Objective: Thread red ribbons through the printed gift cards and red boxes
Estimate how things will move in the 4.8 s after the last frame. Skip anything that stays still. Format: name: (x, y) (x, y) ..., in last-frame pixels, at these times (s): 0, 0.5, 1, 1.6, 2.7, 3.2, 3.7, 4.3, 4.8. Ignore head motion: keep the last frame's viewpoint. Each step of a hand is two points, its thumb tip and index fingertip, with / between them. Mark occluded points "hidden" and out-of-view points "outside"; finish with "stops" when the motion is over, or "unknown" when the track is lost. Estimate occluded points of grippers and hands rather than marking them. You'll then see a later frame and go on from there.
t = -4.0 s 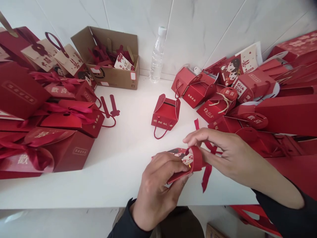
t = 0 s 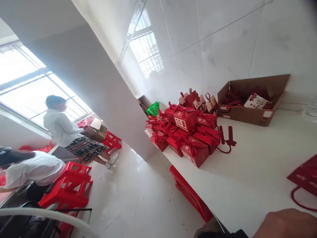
cartoon couple gift box with red ribbon loop: hidden hidden outside outside (286, 199) (273, 152) (268, 144) (241, 107) (235, 112)

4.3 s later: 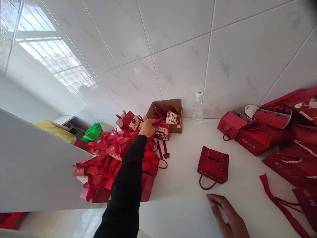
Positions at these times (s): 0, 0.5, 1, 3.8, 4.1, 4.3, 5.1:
cartoon couple gift box: (308, 102) (308, 102) (308, 102) outside outside outside (227, 192)
small red box with cord handle: (213, 165) (213, 165) (213, 165) hidden hidden (197, 138) (196, 136)
left hand: (162, 123)/(160, 124) (159, 126)/(157, 125) (160, 112)/(158, 111) unknown
right hand: (211, 201)/(207, 199) (210, 203)/(206, 199) (210, 200)/(205, 201) outside outside outside (242, 182)/(226, 173)

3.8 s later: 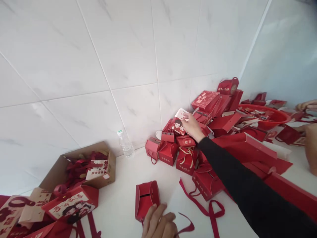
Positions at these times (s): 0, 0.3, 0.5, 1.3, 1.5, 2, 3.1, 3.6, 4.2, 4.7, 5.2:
cartoon couple gift box: (179, 123) (179, 122) (180, 121) (165, 234) outside (168, 231) stops
short red ribbon loop: hidden hidden hidden outside outside outside outside outside outside (192, 223) (182, 222)
right hand: (181, 117)/(179, 116) (178, 113)/(179, 111) (179, 112)/(181, 109) (169, 211)/(157, 211) (174, 228)/(162, 214) outside outside outside outside (186, 230)/(183, 228) (177, 224)/(173, 224)

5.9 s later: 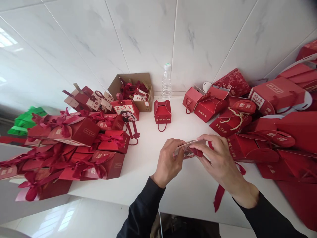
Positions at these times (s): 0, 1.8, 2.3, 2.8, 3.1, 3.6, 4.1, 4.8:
cartoon couple gift box: (189, 149) (190, 176) (189, 178) (188, 180) (190, 173) stops
short red ribbon loop: (200, 149) (202, 178) (206, 179) (210, 181) (212, 182) (208, 175) stops
left hand: (184, 147)/(189, 149) (198, 184)/(197, 183) unknown
right hand: (200, 148)/(191, 147) (194, 178)/(190, 171) unknown

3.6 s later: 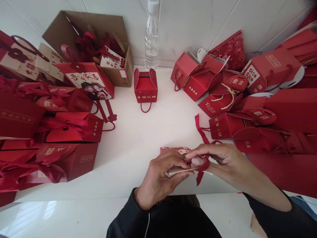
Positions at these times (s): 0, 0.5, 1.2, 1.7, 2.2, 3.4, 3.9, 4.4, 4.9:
cartoon couple gift box: (179, 161) (180, 160) (180, 160) (180, 161) (180, 161) (186, 161) stops
short red ribbon loop: (200, 163) (200, 163) (201, 163) (201, 162) (201, 162) (203, 172) (205, 178) (205, 178) (202, 178)
right hand: (190, 162)/(184, 160) (189, 161)/(186, 161) (194, 161)/(190, 163) (192, 162)/(189, 161) (191, 162)/(189, 161) (197, 168)/(193, 165) (199, 171)/(195, 171) (201, 173)/(196, 172) (199, 174)/(192, 167)

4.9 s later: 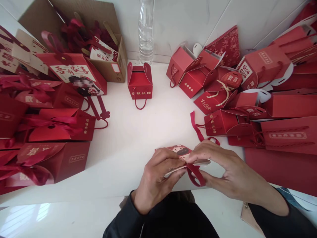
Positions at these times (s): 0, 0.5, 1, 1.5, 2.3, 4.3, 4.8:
cartoon couple gift box: (180, 159) (178, 160) (178, 160) (177, 161) (180, 162) (101, 89) (116, 93)
short red ribbon loop: (196, 175) (197, 168) (198, 168) (198, 170) (196, 166) hidden hidden
left hand: (186, 170)/(189, 165) (187, 173)/(188, 169) (188, 173)/(189, 168) (188, 176)/(189, 170) (187, 173)/(187, 169) (87, 67)/(85, 70) (104, 79)/(105, 74)
right hand: (194, 171)/(186, 164) (198, 163)/(184, 164) (200, 163)/(184, 166) (197, 162)/(184, 166) (192, 169)/(187, 168) unknown

